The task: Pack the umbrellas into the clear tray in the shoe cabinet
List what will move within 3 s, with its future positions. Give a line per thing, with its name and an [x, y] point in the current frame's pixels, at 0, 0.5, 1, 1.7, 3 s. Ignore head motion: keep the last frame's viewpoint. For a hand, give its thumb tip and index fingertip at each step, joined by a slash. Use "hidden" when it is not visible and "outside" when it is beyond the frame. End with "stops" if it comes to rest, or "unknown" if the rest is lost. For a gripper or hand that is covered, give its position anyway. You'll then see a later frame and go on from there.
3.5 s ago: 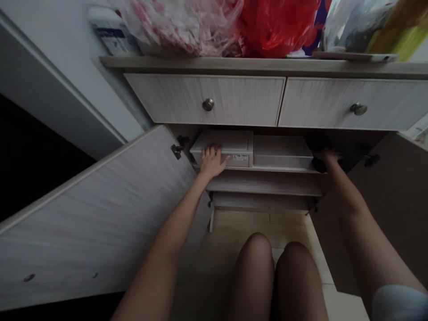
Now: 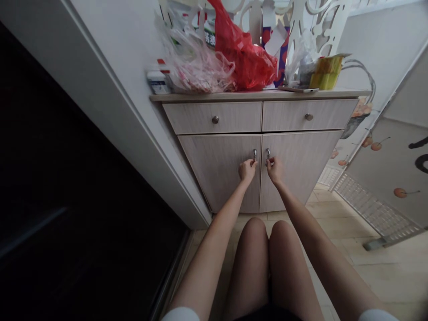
left hand: [256, 162]/[255, 161] [256, 160]/[255, 159] [257, 159]/[256, 159] [248, 157]/[248, 173] [259, 154]/[256, 156]
right hand: [268, 159]/[268, 162] [267, 157]/[267, 159] [267, 157]/[267, 159] [280, 154]/[283, 168] [265, 151]/[264, 155]

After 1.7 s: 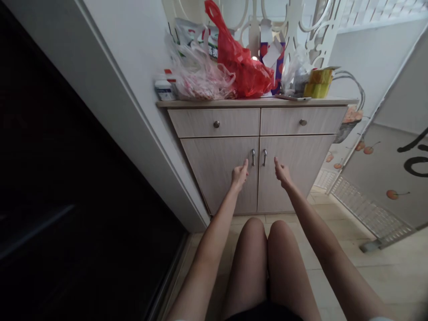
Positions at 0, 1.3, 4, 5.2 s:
clear plastic tray: [267, 156] [267, 156] [267, 156] [274, 175]
left hand: [246, 159]/[246, 174] [257, 157]/[254, 158] [197, 190]/[196, 186] [253, 187]/[256, 186]
right hand: [276, 157]/[279, 170] [263, 154]/[262, 157] [353, 179]/[356, 172] [296, 185]/[296, 186]

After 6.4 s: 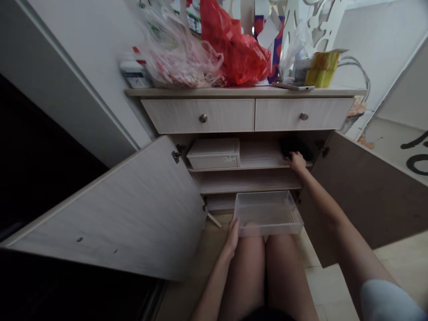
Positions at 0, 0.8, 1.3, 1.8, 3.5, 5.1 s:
navy folded umbrella: [288, 149] [286, 155] [273, 202] [263, 203] stops
black patterned folded umbrella: hidden hidden [295, 152] [295, 152] [283, 167] [265, 212]
right hand: [288, 158]/[290, 154] [288, 161]/[292, 159] [292, 202]/[292, 197] [284, 204]/[278, 198] [301, 175]/[305, 176] [291, 208]/[286, 206]

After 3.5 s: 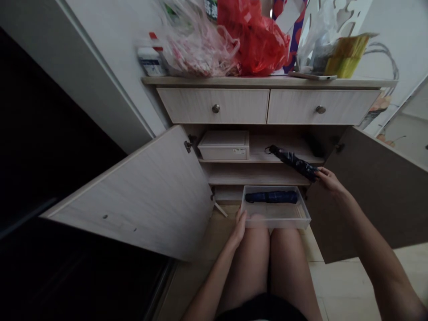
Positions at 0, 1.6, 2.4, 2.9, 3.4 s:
black patterned folded umbrella: [294, 162] [273, 205] stops
dark blue patterned folded umbrella: [316, 146] [316, 146] [312, 144] [311, 151] [286, 196]
right hand: [312, 172]/[316, 172] [299, 204]/[294, 202] [310, 154]/[316, 150] [314, 156]/[316, 154] [309, 196]/[306, 190]

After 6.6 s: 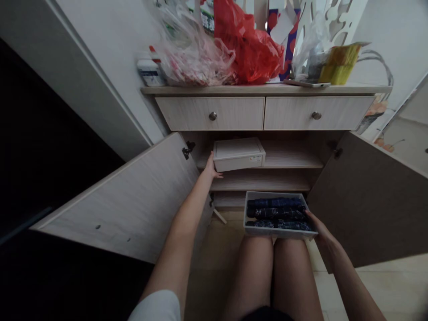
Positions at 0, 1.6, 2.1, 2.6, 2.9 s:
white box sleeve: [239, 154] [234, 185] [250, 190] [262, 189] [266, 186]
clear plastic tray: [279, 215] hidden [302, 193] [300, 192] hidden
left hand: [215, 154]/[219, 161] [202, 186]/[209, 187] [217, 189]/[224, 190] [227, 189]/[233, 190] [233, 187]/[237, 188]

